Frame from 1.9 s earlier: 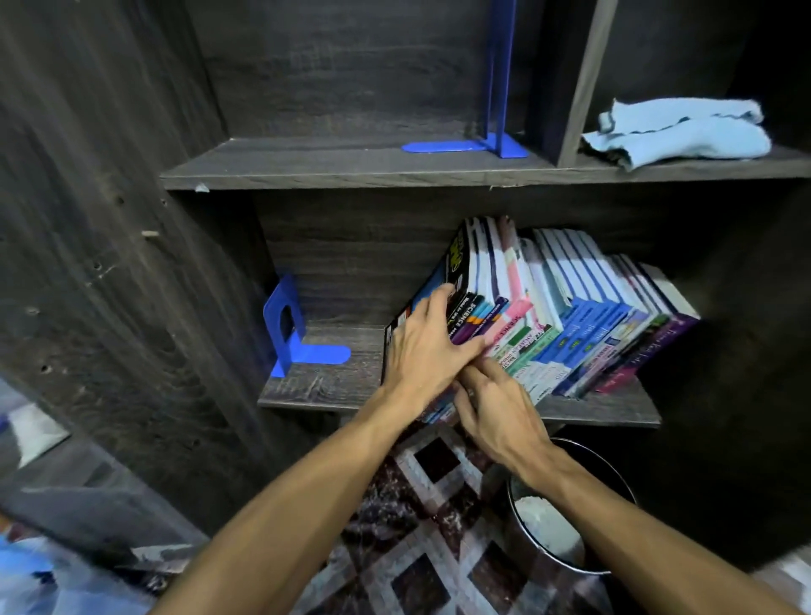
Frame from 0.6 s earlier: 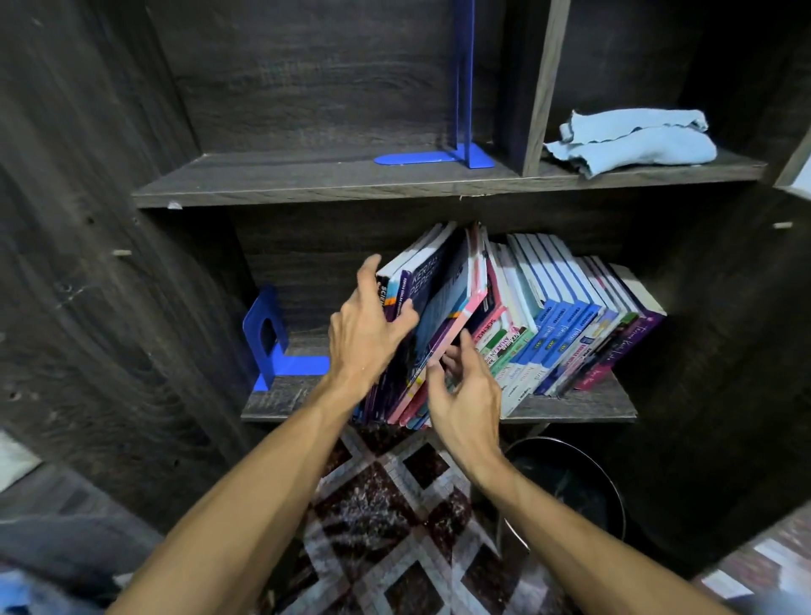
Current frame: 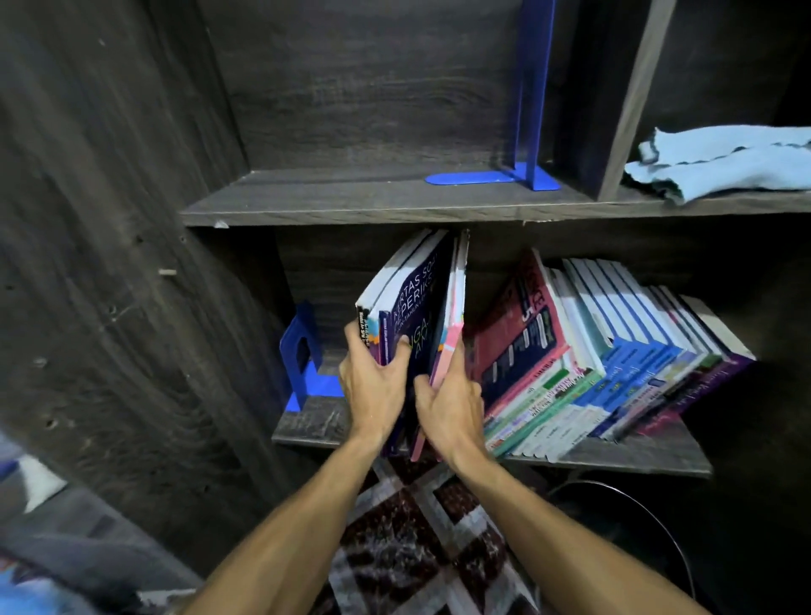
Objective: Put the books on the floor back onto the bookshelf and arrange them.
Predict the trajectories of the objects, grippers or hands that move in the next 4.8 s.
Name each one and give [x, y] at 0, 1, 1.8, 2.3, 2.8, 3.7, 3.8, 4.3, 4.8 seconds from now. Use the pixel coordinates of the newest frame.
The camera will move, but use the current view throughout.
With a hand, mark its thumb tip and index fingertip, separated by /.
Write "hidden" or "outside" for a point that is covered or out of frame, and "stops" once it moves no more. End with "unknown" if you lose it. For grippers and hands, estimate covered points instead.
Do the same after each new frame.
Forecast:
bundle of black, purple and pink workbooks: [416, 323] [281, 328] [281, 326] [278, 329] [285, 338] stops
bundle of pink Science and green workbooks: [532, 361] [532, 361] [532, 361] [532, 361] [532, 361] [532, 361] [532, 332] [515, 331] [475, 321]
left hand: [402, 336]/[373, 324] [303, 420]/[265, 395] [313, 422]/[274, 414] [322, 428]/[282, 423] [337, 443]/[288, 437] [478, 372]/[464, 365] [523, 381]/[498, 357] [575, 390]/[504, 318] [486, 350]/[446, 341]
right hand: [425, 375]/[465, 322] [289, 405]/[308, 318] [295, 402]/[299, 324] [292, 390]/[299, 334] [314, 395]/[311, 345] [491, 397]/[478, 383] [530, 407]/[523, 391] [538, 424]/[541, 361] [421, 439]/[485, 366]

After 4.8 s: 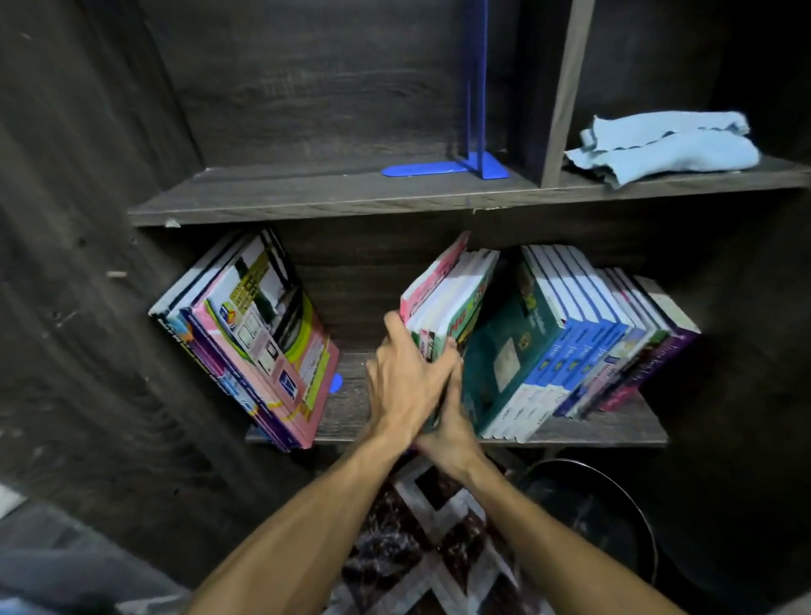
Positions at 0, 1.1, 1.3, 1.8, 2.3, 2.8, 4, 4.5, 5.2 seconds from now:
bundle of black, purple and pink workbooks: [251, 337] [251, 337] [251, 337] [198, 303] [191, 309] [184, 309] [204, 327] [196, 329] [198, 339]
bundle of pink Science and green workbooks: [444, 311] [295, 326] [290, 324] [279, 317] [279, 316] [276, 316] [272, 328] stops
left hand: [447, 337]/[407, 330] [311, 349]/[252, 350] [301, 355]/[246, 352] [280, 357]/[197, 352] [282, 356]/[207, 344] [279, 359]/[199, 338] [311, 398]/[210, 398] [311, 395]/[206, 401] [308, 376]/[198, 382]
right hand: [389, 428]/[451, 353] [338, 425]/[326, 361] [325, 403]/[319, 357] [305, 352]/[322, 351] [313, 342]/[320, 349] [309, 347]/[320, 346] [294, 330]/[311, 317] [298, 332]/[315, 329] [314, 335]/[324, 322]

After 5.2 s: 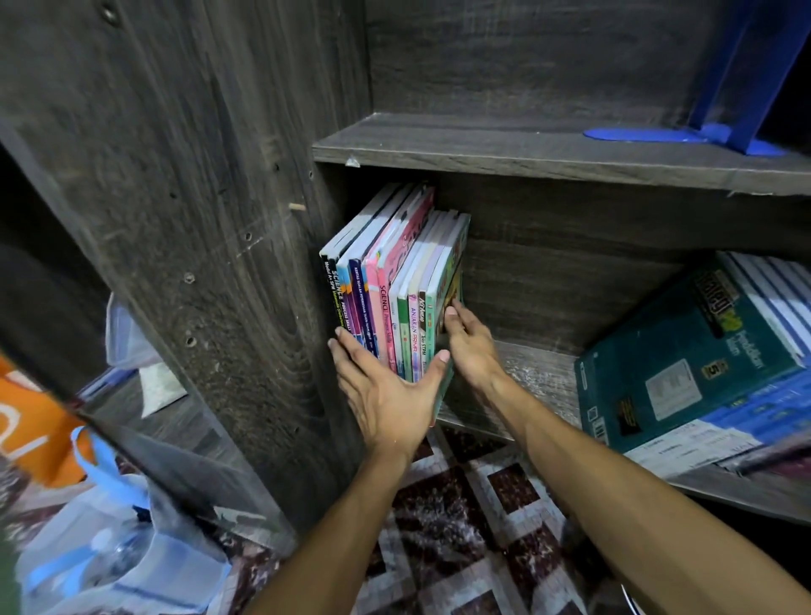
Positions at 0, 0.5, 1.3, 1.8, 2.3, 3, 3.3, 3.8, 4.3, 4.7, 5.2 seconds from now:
bundle of pink Science and green workbooks: [416, 292] [405, 305] stops
bundle of blue-spined textbooks: [694, 374] [694, 374] [694, 374] [702, 349] [650, 329] [465, 307] [468, 308] [459, 316] stops
left hand: [446, 351]/[336, 331] [446, 366]/[418, 334] [751, 380]/[729, 331] outside/[772, 293] [737, 372]/[698, 288] [511, 321]/[461, 267] [492, 359]/[470, 305] [476, 402]/[445, 350] [479, 395]/[447, 345] [473, 400]/[458, 350] [535, 417]/[544, 383]
right hand: [447, 308]/[453, 296] [474, 310]/[472, 300] [726, 422]/[808, 412] [699, 438]/[792, 405] [600, 409]/[673, 370] [458, 404]/[486, 329] [495, 414]/[474, 341] [484, 321]/[487, 317] [491, 309]/[488, 309] [490, 333]/[486, 333] [545, 384]/[538, 373]

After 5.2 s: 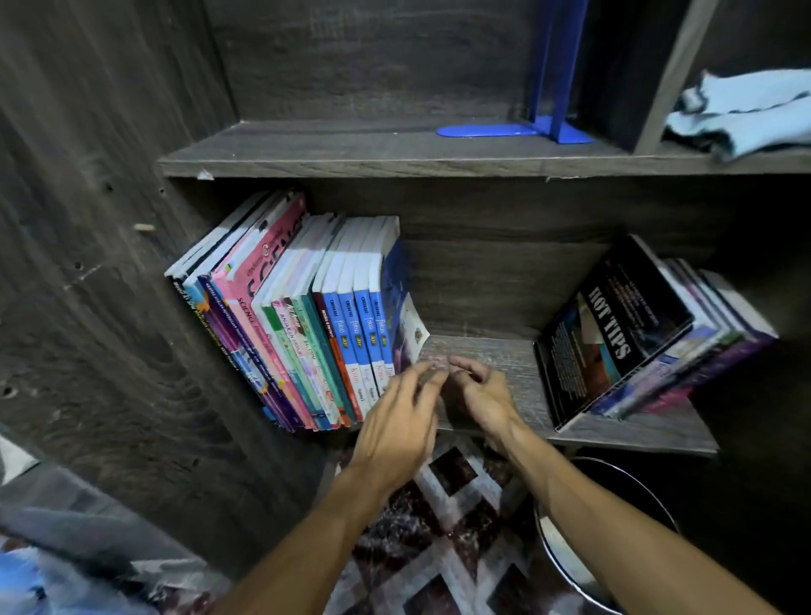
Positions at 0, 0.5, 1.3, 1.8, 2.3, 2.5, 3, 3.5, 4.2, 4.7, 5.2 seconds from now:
bundle of black Hot Tips book and small paperbacks: [623, 332] [623, 332] [625, 323] [623, 321] [611, 322] [574, 319] [499, 314] [429, 317] stops
left hand: [432, 403]/[440, 370] [618, 366]/[595, 325] [651, 334]/[610, 305] [647, 330]/[607, 308] [618, 320]/[586, 308] [604, 318]/[563, 302] [510, 327]/[477, 291] [427, 336]/[394, 281] [410, 347]/[386, 292] [409, 345]/[386, 297] [417, 382]/[443, 331]
right hand: [450, 369]/[443, 360] [635, 386]/[686, 372] [604, 390]/[684, 365] [603, 375]/[670, 352] [594, 362]/[647, 341] [560, 358]/[619, 324] [503, 385]/[510, 338] [450, 379]/[450, 316] [460, 311]/[433, 330] [456, 307]/[447, 314] [454, 366]/[451, 369]

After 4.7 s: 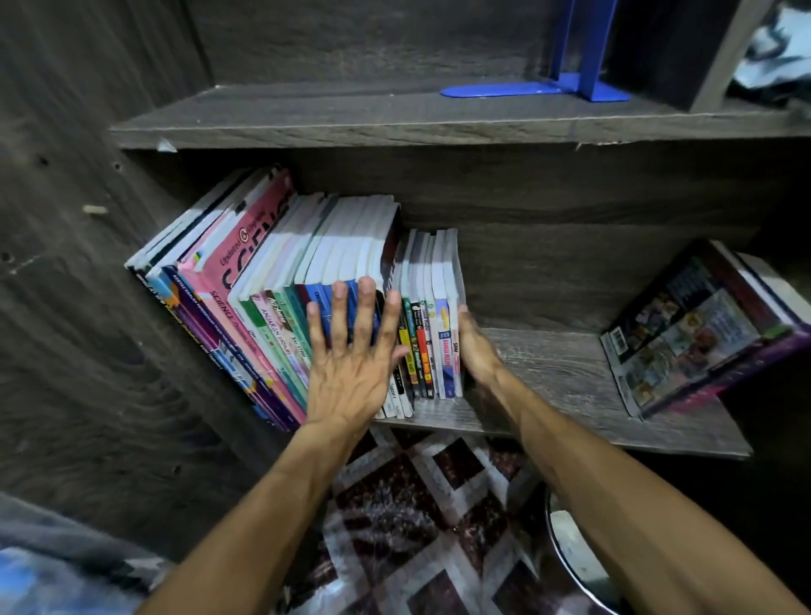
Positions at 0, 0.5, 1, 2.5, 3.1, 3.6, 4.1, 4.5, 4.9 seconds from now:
bundle of thick purple novel and thin books: [703, 332] [703, 332] [703, 332] [703, 332] [703, 332] [703, 332] [703, 332] [694, 326] [686, 336]
blue metal bookend: [580, 53] [580, 53] [580, 53] [795, 87] [604, 341] [589, 328] [599, 335] [615, 328] [615, 328]
left hand: [409, 341]/[383, 289] [418, 381]/[448, 326] [491, 259]/[493, 223] [529, 296]/[516, 252] [480, 392]/[487, 360] [479, 368]/[477, 325] [545, 382]/[533, 366] [654, 390]/[652, 377] [627, 374]/[634, 365]
right hand: [462, 298]/[452, 303] [459, 362]/[456, 364] [558, 243]/[539, 229] [736, 222]/[739, 148] [595, 384]/[592, 361] [579, 373]/[580, 354] [590, 391]/[616, 355] [671, 356]/[788, 348] [678, 354]/[769, 358]

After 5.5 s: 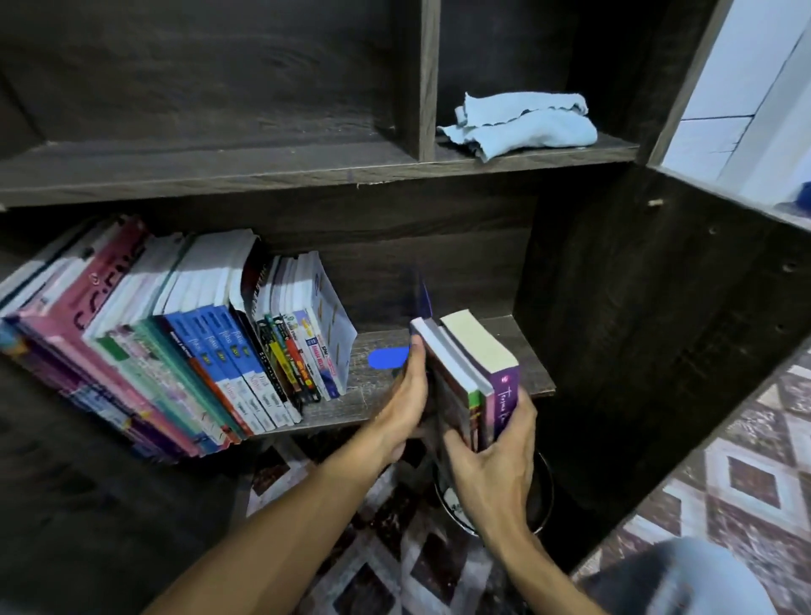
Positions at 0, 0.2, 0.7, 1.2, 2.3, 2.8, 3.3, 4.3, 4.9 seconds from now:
bundle of thick purple novel and thin books: [466, 374] [416, 373] [355, 309] [362, 334] [356, 333] [371, 317] [353, 312] [352, 322] [353, 320]
blue metal bookend: [418, 304] [418, 304] [418, 304] [418, 304] [383, 319] [387, 322] [374, 320] [369, 318] [369, 330]
left hand: [418, 331]/[444, 348] [370, 325]/[408, 345] [381, 281]/[342, 280] [387, 306]/[335, 271] [373, 292]/[331, 274] [396, 304]/[333, 272] [373, 280]/[297, 246] [334, 352]/[315, 270] [328, 345]/[317, 273]
right hand: [443, 431]/[506, 381] [392, 435]/[452, 381] [339, 368]/[385, 324] [417, 361]/[464, 334] [396, 362]/[400, 334] [392, 362]/[397, 332] [381, 369]/[381, 328] [380, 323]/[372, 324] [334, 396]/[380, 333]

